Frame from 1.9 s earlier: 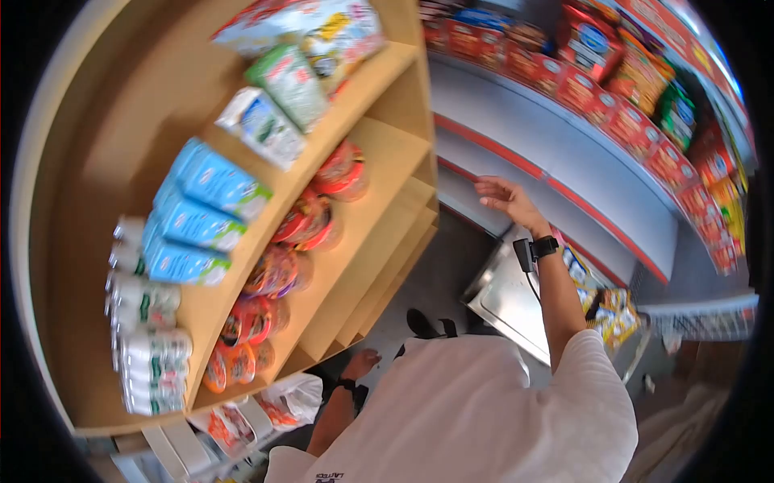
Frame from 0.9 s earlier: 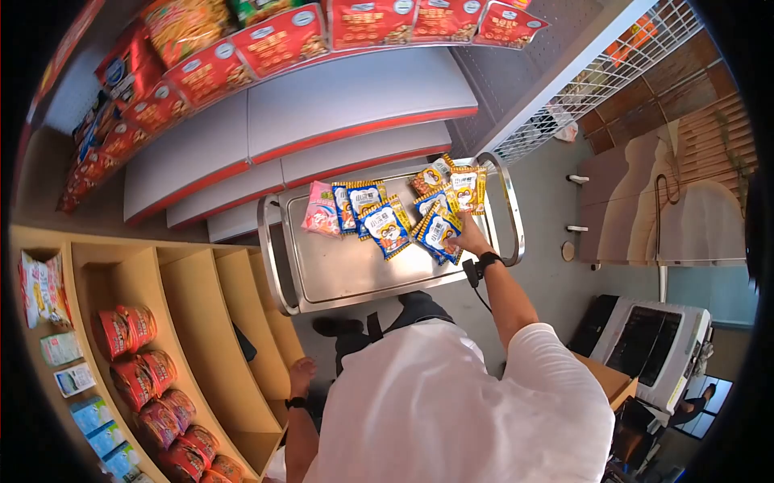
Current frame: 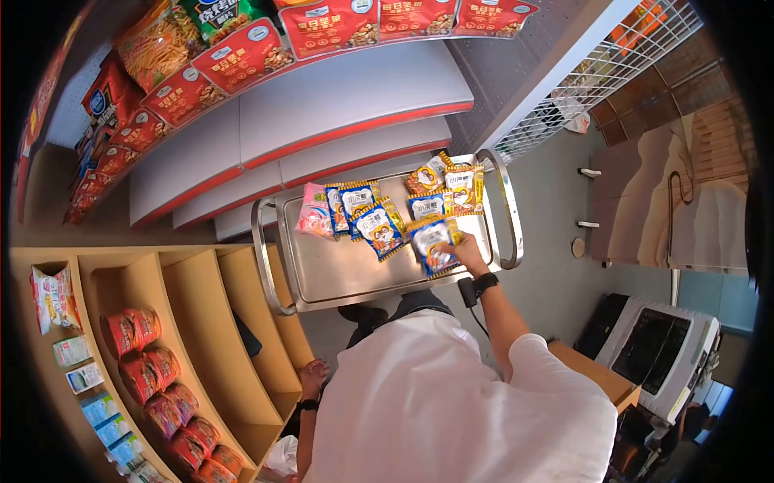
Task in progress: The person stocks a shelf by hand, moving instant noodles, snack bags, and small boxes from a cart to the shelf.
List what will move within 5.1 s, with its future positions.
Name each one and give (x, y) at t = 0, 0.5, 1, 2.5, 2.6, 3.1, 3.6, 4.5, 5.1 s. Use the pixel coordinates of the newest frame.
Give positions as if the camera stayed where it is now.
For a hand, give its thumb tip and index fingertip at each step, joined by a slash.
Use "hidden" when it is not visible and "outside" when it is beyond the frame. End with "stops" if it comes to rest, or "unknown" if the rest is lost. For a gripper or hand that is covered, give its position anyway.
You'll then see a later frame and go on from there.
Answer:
stack of blue noodle packets: (434, 244) (429, 222) (411, 239) (266, 312) (270, 319) (142, 305) (114, 291) stops
left hand: (322, 365)/(321, 360) (317, 368)/(320, 365) (323, 371)/(326, 369) (274, 358)/(277, 313) (285, 348)/(285, 316) (241, 369)/(229, 350) (222, 385)/(224, 370) (217, 390)/(225, 379) (224, 364)/(233, 353)
right hand: (437, 249)/(441, 239) (436, 219)/(442, 218) (421, 238)/(423, 230) (274, 311)/(273, 294) (269, 322)/(270, 305) (146, 306)/(147, 290) (112, 297)/(113, 278) (107, 287)/(98, 280) (198, 263)/(194, 256)

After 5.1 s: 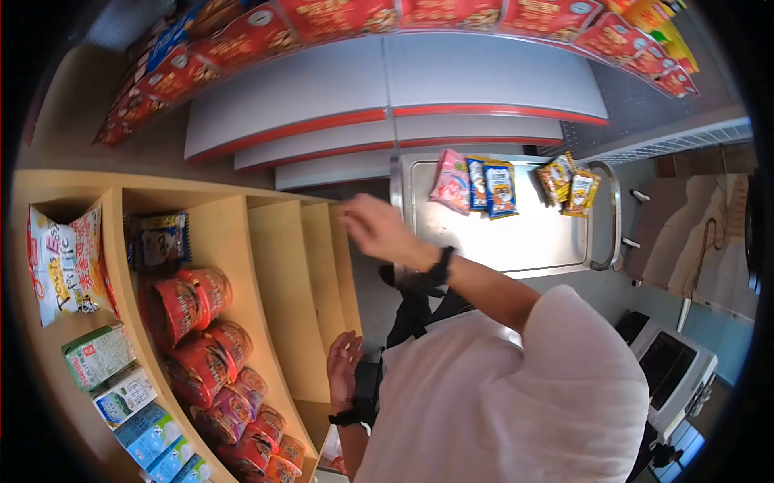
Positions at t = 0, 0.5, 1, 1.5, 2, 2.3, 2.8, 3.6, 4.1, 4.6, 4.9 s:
stack of blue noodle packets: (493, 187) (485, 184) (476, 191) (505, 200) (408, 279) (380, 293) (229, 236) (173, 242) stops
left hand: (343, 351)/(347, 334) (381, 326)/(383, 311) (374, 347)/(374, 329) (387, 328)/(386, 308) (422, 301)/(401, 270) (387, 301)/(374, 283) (301, 346)/(286, 331) (320, 393)/(317, 381) (339, 352)/(340, 339) unknown
right hand: (351, 221)/(345, 210) (487, 187)/(509, 180) (478, 186)/(482, 187) (509, 194)/(512, 190) (404, 264)/(400, 248) (390, 281)/(383, 255) (264, 259)/(253, 226) (190, 238)/(179, 219) (437, 209)/(441, 193) (580, 204)/(603, 201) (578, 200)/(585, 196)

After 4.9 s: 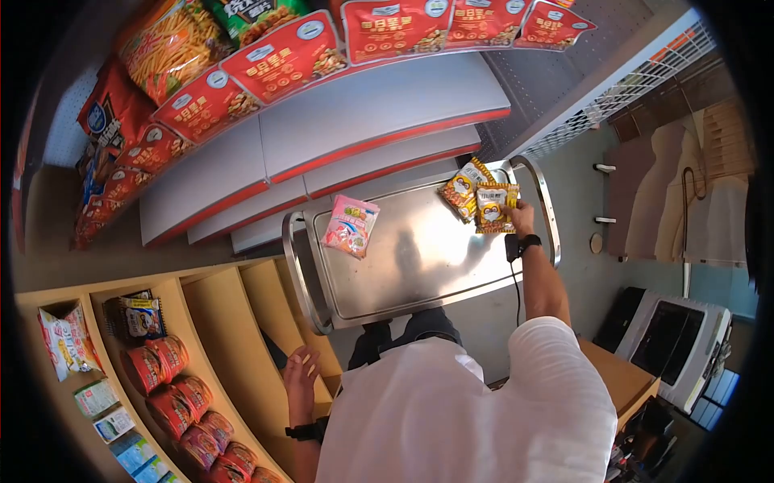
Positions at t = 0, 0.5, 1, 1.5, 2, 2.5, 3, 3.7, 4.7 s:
stack of yellow noodle packets: (486, 200) (475, 189) (469, 188) (361, 276) (273, 346) (265, 356) (198, 339) (143, 325) (141, 319)
left hand: (295, 357)/(304, 348) (298, 351)/(305, 342) (293, 359)/(298, 349) (324, 342)/(306, 310) (289, 384)/(278, 347) (289, 387)/(269, 351) (225, 386)/(215, 367) (246, 423)/(245, 407) (252, 419)/(252, 401)
right hand: (502, 205)/(513, 198) (489, 193)/(488, 196) (482, 184)/(479, 188) (369, 262)/(363, 254) (273, 332)/(270, 307) (266, 361)/(260, 344) (188, 331)/(195, 326) (138, 320)/(128, 297) (172, 327)/(147, 301)

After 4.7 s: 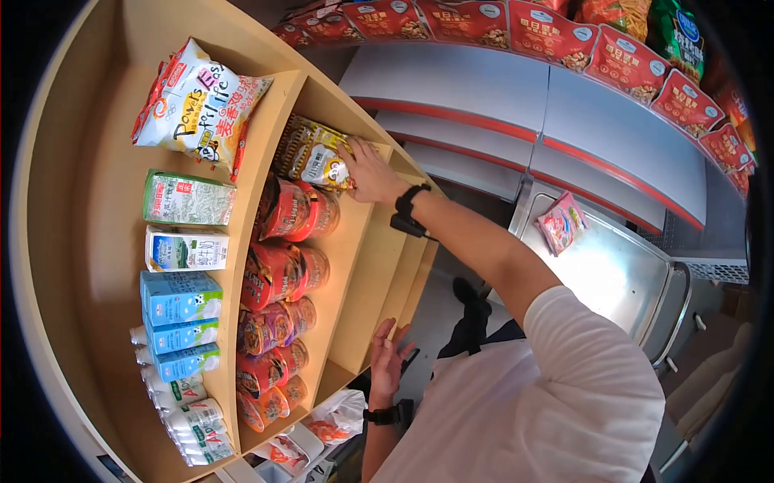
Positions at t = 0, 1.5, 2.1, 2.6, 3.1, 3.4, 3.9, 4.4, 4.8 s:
stack of pink snack bags: (560, 223) (560, 223) (560, 220) (578, 228) (534, 262) (496, 270) (444, 257) (489, 241) (499, 231)
left hand: (387, 341)/(390, 321) (400, 330)/(406, 312) (430, 318)/(435, 301) (454, 312)/(458, 294) (508, 288)/(512, 272) (481, 298)/(484, 280) (390, 283)/(395, 264) (302, 229)/(322, 212) (297, 226)/(308, 212)
right hand: (349, 190)/(343, 145) (504, 229)/(517, 213) (566, 222)/(564, 231) (582, 230)/(580, 228) (552, 253)/(542, 246) (520, 272)/(512, 259) (467, 274)/(461, 258) (506, 259)/(502, 245) (514, 250)/(511, 238)

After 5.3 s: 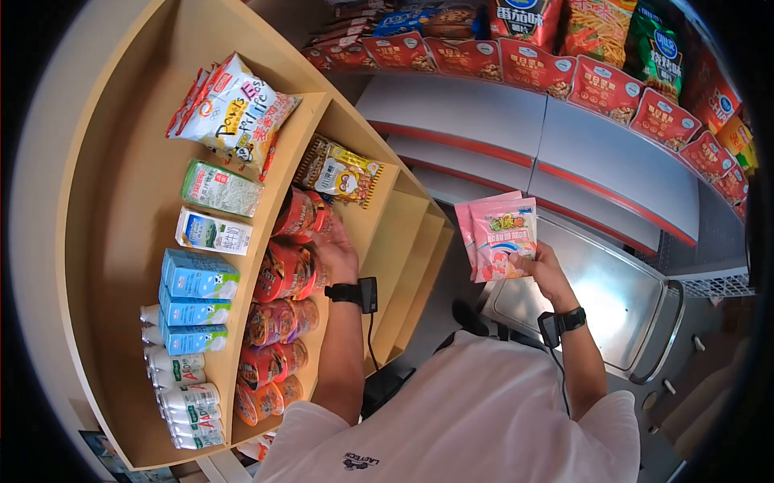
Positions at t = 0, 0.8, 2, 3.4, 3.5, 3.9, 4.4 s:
stack of pink snack bags: (497, 237) (509, 233) (356, 210) (321, 223) (323, 224) (322, 225) (317, 226)
stacked red instant noodle bowls: (302, 215) (297, 214) (287, 220) stops
left hand: (304, 231)/(322, 219) (293, 228)/(310, 215) (345, 305)/(344, 291) (354, 344)/(363, 330) (356, 344)/(366, 330) (386, 350)/(401, 348) (429, 415)/(429, 418)
right hand: (512, 256)/(510, 246) (521, 255)/(518, 244) (378, 226)/(377, 210) (355, 224)/(350, 203) (364, 220)/(356, 202) (388, 211)/(378, 195) (345, 223)/(344, 198)

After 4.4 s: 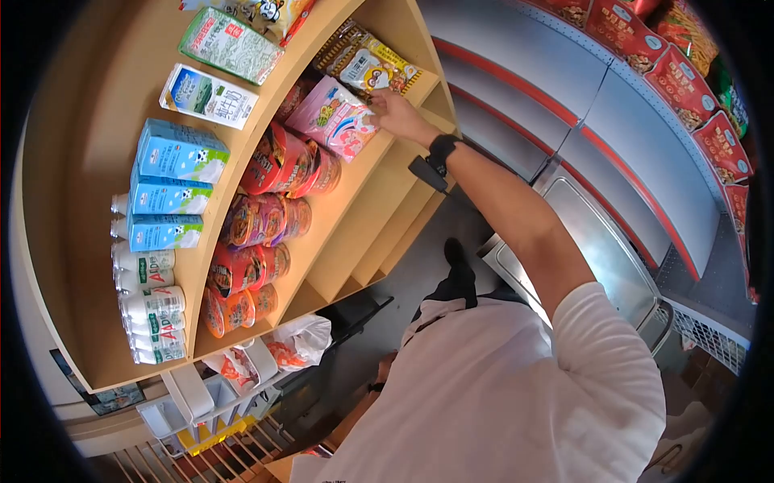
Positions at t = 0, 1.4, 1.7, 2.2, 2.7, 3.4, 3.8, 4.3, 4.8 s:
stack of pink snack bags: (334, 117) (339, 114) (373, 162) (366, 249) (358, 265) (361, 263) (365, 262) (367, 263) (365, 245)
stacked red instant noodle bowls: (291, 101) (291, 101) (291, 101) (291, 101) (297, 111) (302, 105) (305, 107) (310, 111) (320, 114)
left hand: (401, 353)/(399, 356) (389, 315)/(392, 314) (397, 257)/(384, 240) (373, 263)/(362, 247) (365, 279)/(354, 265) (369, 278)/(359, 264) (374, 277)/(365, 263) (378, 276)/(374, 262) (376, 261)/(374, 245)
right hand: (367, 121)/(371, 94) (356, 111)/(359, 106) (391, 151)/(392, 150) (362, 147)/(360, 134) (302, 121)/(305, 73) (305, 131)/(314, 76) (312, 131)/(328, 78) (322, 133)/(343, 79) (403, 177)/(403, 156)

